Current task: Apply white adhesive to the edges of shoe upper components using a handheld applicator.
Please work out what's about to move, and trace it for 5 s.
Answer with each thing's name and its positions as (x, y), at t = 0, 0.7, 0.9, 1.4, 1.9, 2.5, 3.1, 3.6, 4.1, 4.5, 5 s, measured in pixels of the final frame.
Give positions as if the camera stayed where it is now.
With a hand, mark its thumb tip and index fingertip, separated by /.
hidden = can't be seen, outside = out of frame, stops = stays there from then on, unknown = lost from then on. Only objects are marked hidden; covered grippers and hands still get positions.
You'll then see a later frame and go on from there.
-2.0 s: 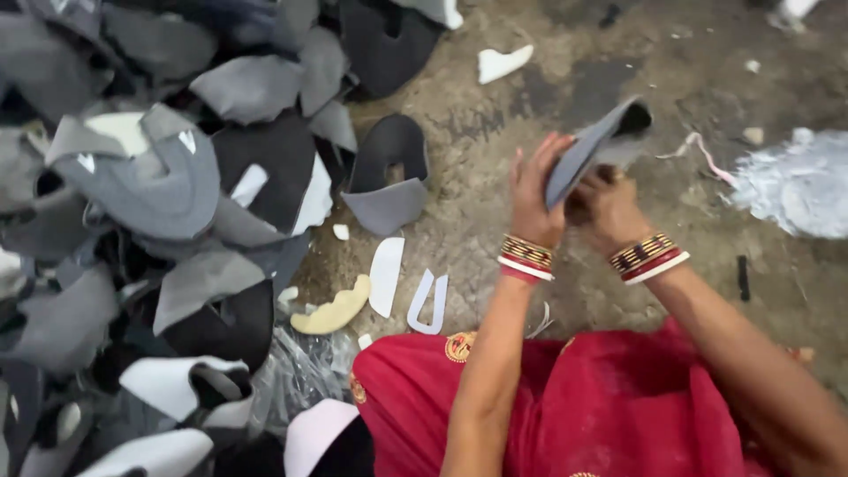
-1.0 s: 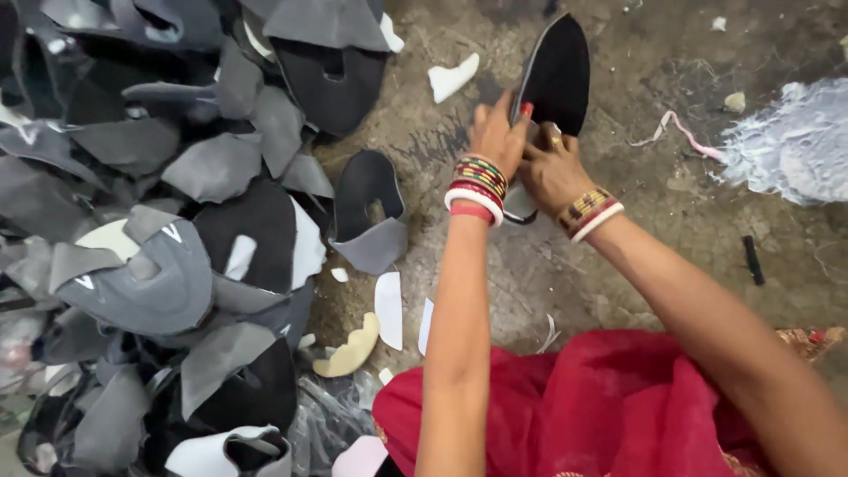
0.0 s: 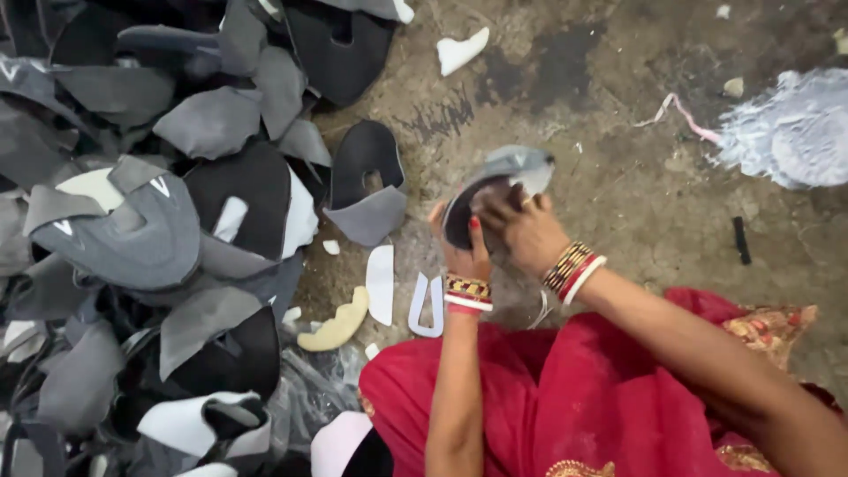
grey shoe upper with black lining: (493, 188) (477, 173) (472, 193) (456, 214) (470, 204) (460, 208) (459, 208) (451, 214) (469, 204) (468, 198) (484, 196)
brown and white applicator block: (498, 201) (691, 81) (541, 59) (491, 152) (484, 146) (502, 126) (501, 131) (492, 132) (483, 144) (481, 170) (539, 128)
left hand: (478, 216)/(466, 195) (441, 211)/(432, 200) (440, 238)/(426, 226) (498, 262)/(474, 221) (501, 227)/(491, 216) (500, 205)/(496, 194) (510, 227)/(508, 201) (521, 245)/(530, 197) (487, 236)/(483, 212) (481, 231)/(482, 203) (477, 230)/(479, 210)
right hand: (510, 240)/(481, 208) (749, 86)/(695, 58) (594, 53)/(546, 41) (521, 140)/(493, 135) (505, 145)/(485, 112) (532, 115)/(493, 117) (530, 116)/(493, 122) (519, 115)/(482, 124) (506, 137)/(477, 121) (490, 202)/(459, 183) (546, 165)/(525, 135)

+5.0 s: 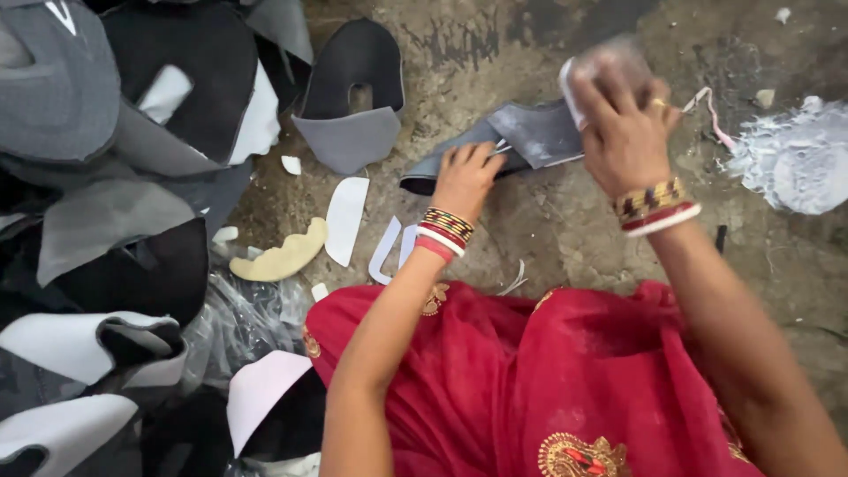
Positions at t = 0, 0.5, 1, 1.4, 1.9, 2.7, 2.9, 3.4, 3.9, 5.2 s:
grey shoe upper with black lining: (510, 142) (502, 147) (520, 131) (506, 138) (530, 113) (518, 136) (562, 85) hidden hidden hidden
brown and white applicator block: (604, 80) (600, 105) (675, 103) (533, 55) (522, 137) (614, 85) (721, 142) (834, 168) outside (695, 179)
grey shoe upper with black lining: (351, 97) (351, 97) (351, 97) (351, 97) (351, 97) (351, 97) (351, 97) (391, 82) hidden (609, 106)
left hand: (491, 177)/(500, 156) (486, 183)/(493, 156) (471, 153)/(467, 141) (475, 179)/(485, 147) (468, 186)/(483, 154) (481, 177)/(454, 145) (572, 132)/(555, 112) (411, 53)/(338, 76) unknown
right hand: (594, 124)/(587, 82) (590, 142)/(572, 102) (663, 136)/(685, 77) (531, 105)/(508, 71) (536, 189)/(497, 159) (628, 105)/(634, 58) (732, 149)/(756, 109) outside outside (742, 176)/(712, 138)

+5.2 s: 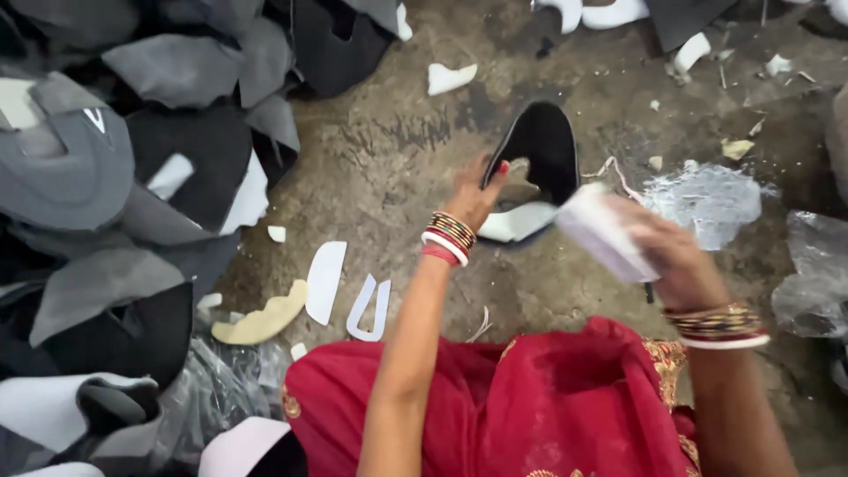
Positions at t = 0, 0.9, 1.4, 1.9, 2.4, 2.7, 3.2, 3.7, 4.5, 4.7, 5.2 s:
brown and white applicator block: (607, 233) (501, 214) (475, 194) (483, 210) (564, 202) hidden hidden hidden (641, 190) (557, 124) (493, 164)
grey shoe upper with black lining: (533, 175) (498, 189) (454, 208) (474, 210) (556, 186) (543, 169) (545, 143) (546, 142) (459, 209) (454, 222) (449, 227)
left hand: (505, 167)/(500, 163) (465, 224)/(445, 202) (455, 233)/(448, 221) (456, 237)/(453, 221) (513, 236)/(521, 188) (500, 197)/(517, 148) (517, 158)/(524, 127) (537, 159)/(531, 119) (425, 239)/(419, 221) (411, 256)/(403, 236) (468, 278)/(461, 239)
right hand: (640, 229)/(615, 200) (504, 213)/(494, 197) (476, 230)/(454, 204) (481, 241)/(458, 215) (537, 237)/(524, 206) (496, 238)/(488, 214) (510, 211)/(492, 191) (516, 205)/(503, 192) (680, 196)/(657, 147) (596, 127)/(560, 109) (516, 161)/(494, 148)

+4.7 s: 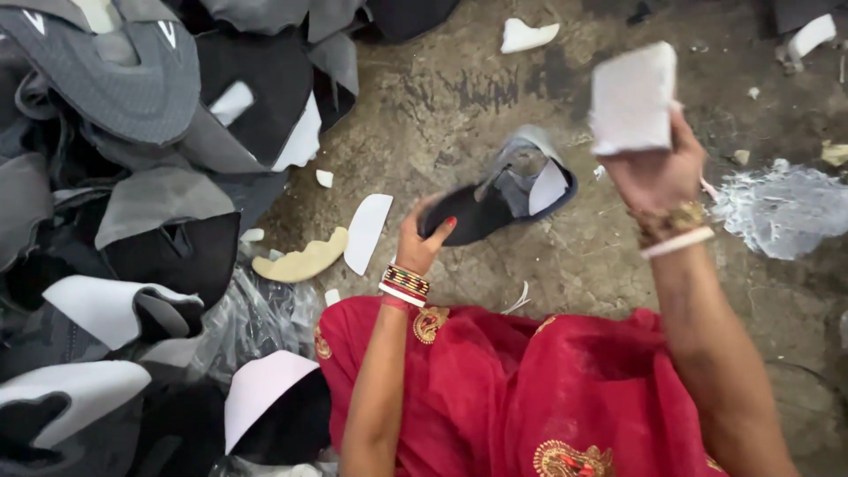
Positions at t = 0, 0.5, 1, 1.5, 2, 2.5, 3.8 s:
brown and white applicator block: (633, 101) (552, 137) (512, 154) (561, 183) (554, 165) (577, 168) (507, 189)
grey shoe upper with black lining: (501, 192) (493, 197) (484, 206) (496, 196) (500, 203) (498, 207) (505, 174)
left hand: (452, 221)/(446, 199) (505, 252)/(506, 211) (521, 255)/(516, 216) (503, 240)/(512, 219) (506, 239)/(502, 217) (492, 229)/(494, 206) (468, 234)/(473, 204)
right hand: (678, 108)/(640, 85) (579, 136)/(555, 121) (513, 188)/(491, 156) (560, 230)/(535, 195) (559, 200)/(542, 165) (567, 208)/(555, 175) (520, 221)/(483, 196)

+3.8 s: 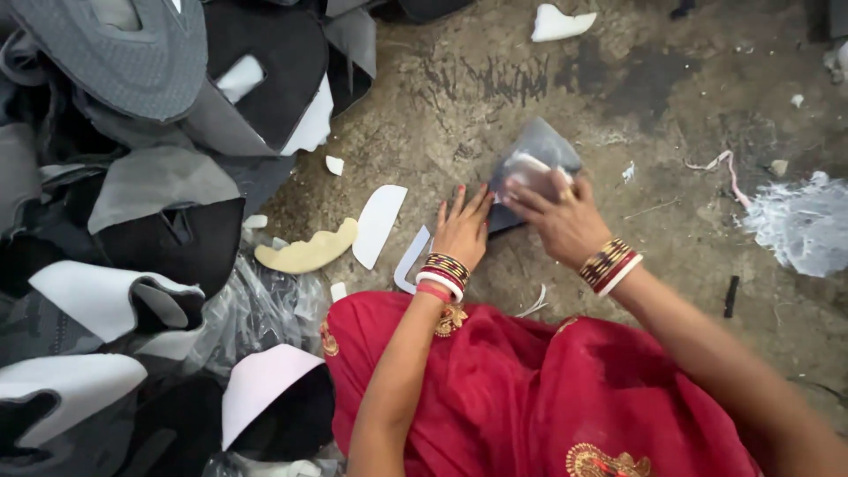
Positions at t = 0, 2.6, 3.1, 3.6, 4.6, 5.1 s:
brown and white applicator block: (533, 178) hidden hidden outside (803, 248) (803, 248)
grey shoe upper with black lining: hidden hidden (241, 118) (460, 160) (605, 182) (572, 155)
blue-grey shoe upper with cream heel pad: (119, 46) (397, 106) (387, 162) stops
left hand: (485, 223)/(492, 192) (382, 146)/(366, 112) (246, 167)/(223, 155) (438, 182)/(454, 166) (520, 223)/(575, 201) (541, 162)/(526, 108)

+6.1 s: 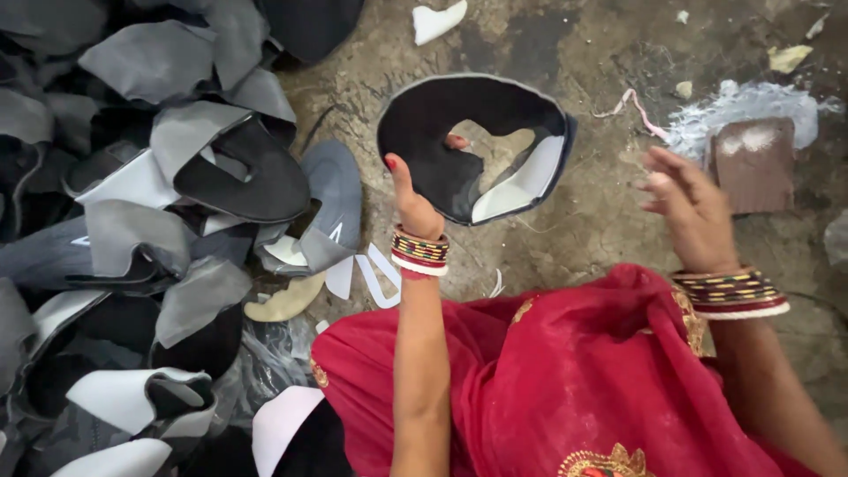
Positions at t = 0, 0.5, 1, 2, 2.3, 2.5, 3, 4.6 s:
brown and white applicator block: (753, 164) (753, 164) (753, 164) (551, 137) (475, 148) (518, 176) (549, 149) (588, 122)
grey shoe upper with black lining: (477, 146) (467, 181) (471, 170) (474, 172) (463, 180) (473, 176) (466, 180) (486, 169)
left hand: (385, 157)/(443, 133) (396, 207)/(361, 161) (482, 231)/(464, 182) (491, 228)/(477, 185) (474, 218)/(470, 186) (473, 215)/(472, 185) (462, 208)/(462, 189) (455, 189)/(441, 181)
right hand: (649, 181)/(651, 148) (525, 157)/(516, 92) (595, 189)/(585, 136) (544, 173)/(526, 137) (477, 182)/(460, 150) (525, 216)/(499, 185) (557, 172)/(554, 126) (583, 171)/(562, 135)

